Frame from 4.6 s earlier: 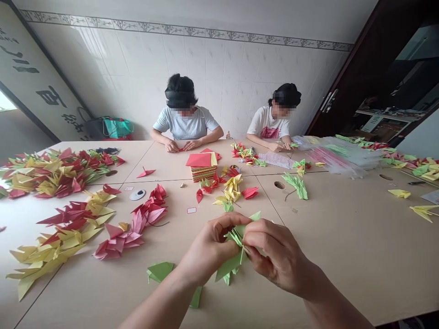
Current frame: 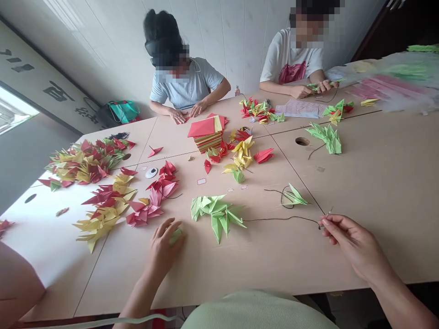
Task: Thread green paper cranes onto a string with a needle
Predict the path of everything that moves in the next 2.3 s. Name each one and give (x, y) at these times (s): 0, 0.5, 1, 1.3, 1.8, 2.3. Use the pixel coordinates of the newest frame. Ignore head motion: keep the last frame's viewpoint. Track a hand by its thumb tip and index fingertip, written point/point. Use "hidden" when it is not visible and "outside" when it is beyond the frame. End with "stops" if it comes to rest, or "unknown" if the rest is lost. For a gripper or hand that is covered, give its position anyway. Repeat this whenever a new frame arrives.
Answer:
needle: (326, 218) (319, 217) (318, 216) (311, 221) (298, 230) (298, 230)
single green paper crane: (176, 237) (183, 244) (208, 201) (222, 177) (236, 179) (249, 183)
small green paper piece with black cord: (294, 196) (294, 196) (294, 196) (294, 196) (294, 196) (284, 193)
left hand: (181, 232)/(181, 224) (184, 226)/(180, 237) unknown
right hand: (321, 220)/(320, 222) (315, 220)/(314, 223) (316, 218)/(313, 221) (313, 228)/(309, 228) (310, 228)/(303, 222) (289, 195)/(284, 196)

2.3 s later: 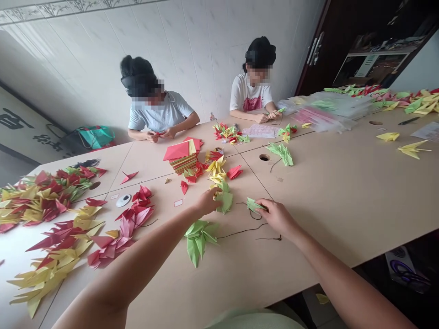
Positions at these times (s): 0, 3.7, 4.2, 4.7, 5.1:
garland of green paper cranes on a string: (200, 239) (200, 238) (201, 243) (210, 235) (215, 233)
small green paper piece with black cord: (254, 206) (248, 194) stops
left hand: (224, 195)/(223, 192) (180, 235)/(178, 221) (190, 244)/(186, 226) (190, 243)/(188, 226) (201, 240)/(201, 219)

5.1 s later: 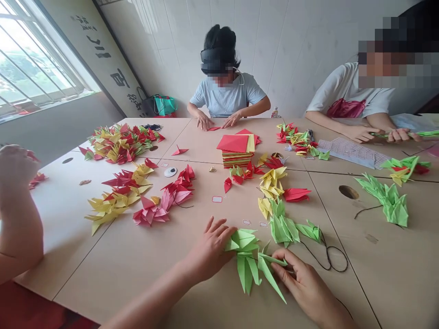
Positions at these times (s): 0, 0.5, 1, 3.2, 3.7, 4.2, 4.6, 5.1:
garland of green paper cranes on a string: (251, 256) (244, 249) (242, 244) hidden (229, 245) (232, 248) (247, 247) (243, 244)
left hand: (233, 255)/(240, 232) (225, 246)/(230, 227) (223, 243)/(224, 218) unknown
right hand: (270, 261)/(272, 272) (273, 254)/(270, 258) (270, 253)/(271, 262) unknown

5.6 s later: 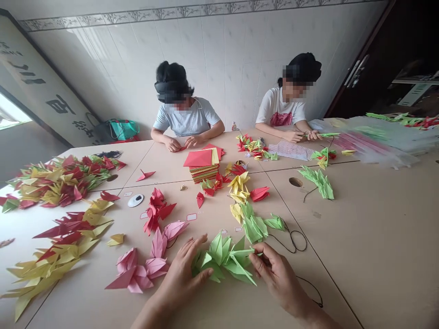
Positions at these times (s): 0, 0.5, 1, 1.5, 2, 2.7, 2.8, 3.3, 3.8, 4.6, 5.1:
garland of green paper cranes on a string: (225, 259) (227, 259) (230, 258) (210, 252) (206, 262) (207, 270) (207, 270) (206, 287) (221, 288) (229, 269) (239, 269)
left hand: (210, 268)/(207, 237) (221, 277)/(218, 234) (220, 268)/(227, 242) (201, 249)/(201, 225) (204, 258)/(204, 233) (208, 263)/(209, 238) (208, 264)/(209, 239) (216, 278)/(217, 245) (203, 247)/(213, 243) (186, 241)/(213, 242) (192, 239)/(195, 240)
right hand: (248, 256)/(251, 263) (245, 258)/(248, 265) (246, 262)/(249, 270) (256, 247)/(258, 258) (277, 272)/(277, 277) (244, 258)/(246, 271) (255, 260)/(256, 273) (231, 256)/(219, 253) (254, 261)/(251, 270) (231, 255)/(229, 264) (241, 256)/(240, 267)

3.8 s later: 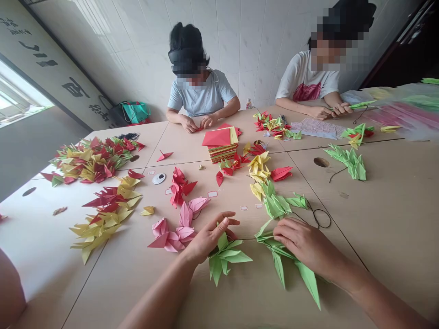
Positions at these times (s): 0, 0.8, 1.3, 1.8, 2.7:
garland of green paper cranes on a string: (247, 252) (256, 237) (265, 237) (253, 238) (255, 240)
left hand: (229, 218)/(236, 215) (214, 211)/(237, 215) (218, 211)/(219, 212) (219, 220)/(219, 209) (231, 224)/(231, 214)
right hand: (278, 232)/(275, 239) (255, 226)/(254, 234) (265, 227)/(264, 237) (264, 241)/(257, 239) (314, 271)/(307, 253)

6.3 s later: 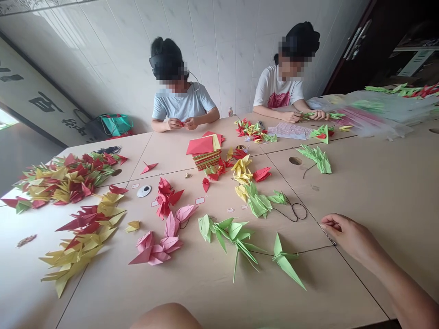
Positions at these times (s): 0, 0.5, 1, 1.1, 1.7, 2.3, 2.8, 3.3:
garland of green paper cranes on a string: (237, 239) (237, 239) (237, 239) (237, 239) (235, 235) (235, 234) (235, 232) (234, 230)
needle: (327, 235) (328, 235) (325, 231) (325, 232) (326, 233) (325, 233) (321, 224) (320, 223)
right hand: (324, 224)/(325, 227) (318, 224)/(321, 227) (319, 225)/(324, 225) (320, 229)/(324, 227) (325, 230)/(326, 230) (332, 238)/(337, 243) (335, 237)/(339, 246) (334, 236)/(334, 242)

